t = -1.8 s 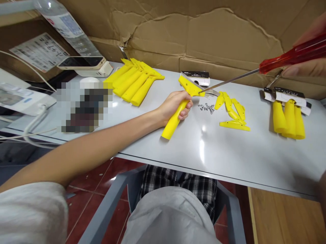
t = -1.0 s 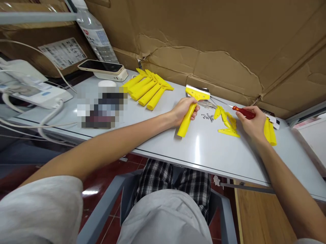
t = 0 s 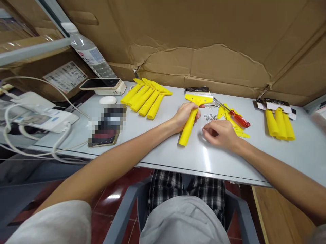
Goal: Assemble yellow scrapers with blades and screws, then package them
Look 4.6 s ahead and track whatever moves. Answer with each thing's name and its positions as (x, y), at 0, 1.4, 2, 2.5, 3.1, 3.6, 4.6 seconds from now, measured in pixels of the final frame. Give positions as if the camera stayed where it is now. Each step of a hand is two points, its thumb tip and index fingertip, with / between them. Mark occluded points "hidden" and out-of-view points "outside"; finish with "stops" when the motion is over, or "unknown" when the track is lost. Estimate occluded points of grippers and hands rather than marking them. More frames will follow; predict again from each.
yellow scraper with blade: (193, 117) (191, 119) (192, 115) (196, 115) (196, 119) (195, 120) (202, 132)
left hand: (198, 107)/(203, 108) (199, 106)/(204, 107) (195, 100)/(202, 106) (202, 101)/(203, 97) (199, 102)/(199, 102) (198, 102)/(200, 104) (215, 113)/(213, 115)
right hand: (205, 131)/(206, 131) (210, 116)/(207, 118) (222, 113)/(222, 114) (216, 117)/(216, 119) (215, 118)/(214, 120) (214, 118)/(213, 120) (216, 114)/(213, 118)

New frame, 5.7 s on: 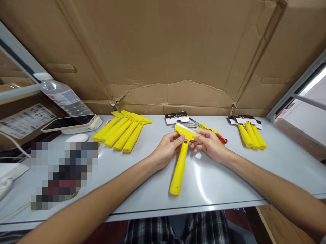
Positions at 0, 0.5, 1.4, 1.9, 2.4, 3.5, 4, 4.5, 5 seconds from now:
yellow scraper with blade: (182, 156) (183, 156) (182, 152) (173, 146) (171, 147) (169, 140) (178, 145) (178, 150) (179, 148)
left hand: (189, 134)/(190, 136) (190, 134)/(191, 136) (186, 130)/(187, 132) (176, 127)/(180, 130) (185, 133)/(181, 133) (178, 134)/(179, 124) (186, 143)/(190, 134) (192, 141)/(189, 134) (190, 139)/(189, 135)
right hand: (192, 138)/(190, 135) (193, 138)/(190, 136) (195, 135)/(192, 131) (204, 135)/(199, 135) (201, 142)/(196, 142) (201, 143)/(198, 145) (200, 142)/(198, 144) (200, 134)/(198, 135) (197, 135)/(197, 136)

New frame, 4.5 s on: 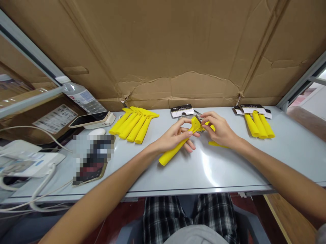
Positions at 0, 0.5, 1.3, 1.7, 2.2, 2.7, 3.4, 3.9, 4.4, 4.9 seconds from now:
yellow scraper with blade: (183, 140) (184, 138) (188, 143) (189, 145) stops
left hand: (196, 131)/(193, 125) (194, 130)/(193, 126) (198, 136)/(198, 131) (199, 135)/(200, 131) (200, 136)/(200, 132) (198, 134)/(198, 130) (197, 134)/(198, 130) (198, 133)/(198, 130) (197, 134)/(198, 129) (201, 135)/(200, 132)
right hand: (204, 125)/(202, 126) (201, 125)/(202, 127) (205, 121)/(204, 122) (200, 126)/(196, 126) (198, 127)/(196, 128) (198, 128)/(196, 127) (201, 127)/(195, 127) (202, 127)/(194, 126) (201, 127)/(196, 125) (197, 128)/(197, 129)

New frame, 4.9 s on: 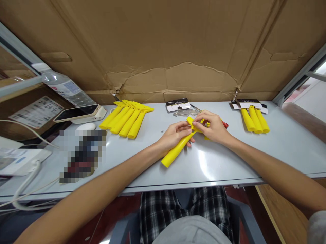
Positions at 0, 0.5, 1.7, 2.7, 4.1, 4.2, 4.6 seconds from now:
yellow scraper with blade: (184, 140) (185, 141) (185, 142) (178, 134) stops
red-handled screwdriver: (225, 125) (225, 125) (225, 125) (211, 117) (230, 90) (228, 93) (225, 98)
left hand: (197, 130)/(195, 127) (198, 131)/(195, 128) (196, 132)/(195, 129) (186, 123)/(186, 122) (180, 120)/(176, 117) stops
right hand: (193, 123)/(193, 123) (193, 123)/(194, 125) (194, 123)/(194, 125) (213, 114)/(219, 117) (235, 89)/(244, 81) (233, 91)/(244, 84) (230, 95)/(241, 88)

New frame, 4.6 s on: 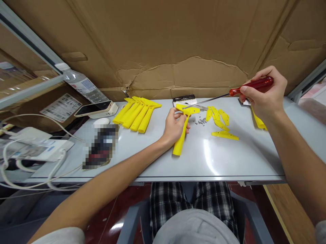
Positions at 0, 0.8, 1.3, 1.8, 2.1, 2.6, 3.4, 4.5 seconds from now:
red-handled screwdriver: (234, 93) (233, 93) (231, 97) (227, 102) (228, 103) (228, 99) (232, 98) (234, 99)
right hand: (240, 90)/(253, 82) (239, 91)/(253, 82) (236, 97)/(251, 85) (237, 104)/(248, 85) (237, 99)/(251, 85) (233, 98)/(251, 80) (248, 86)/(258, 88) (249, 86)/(262, 89)

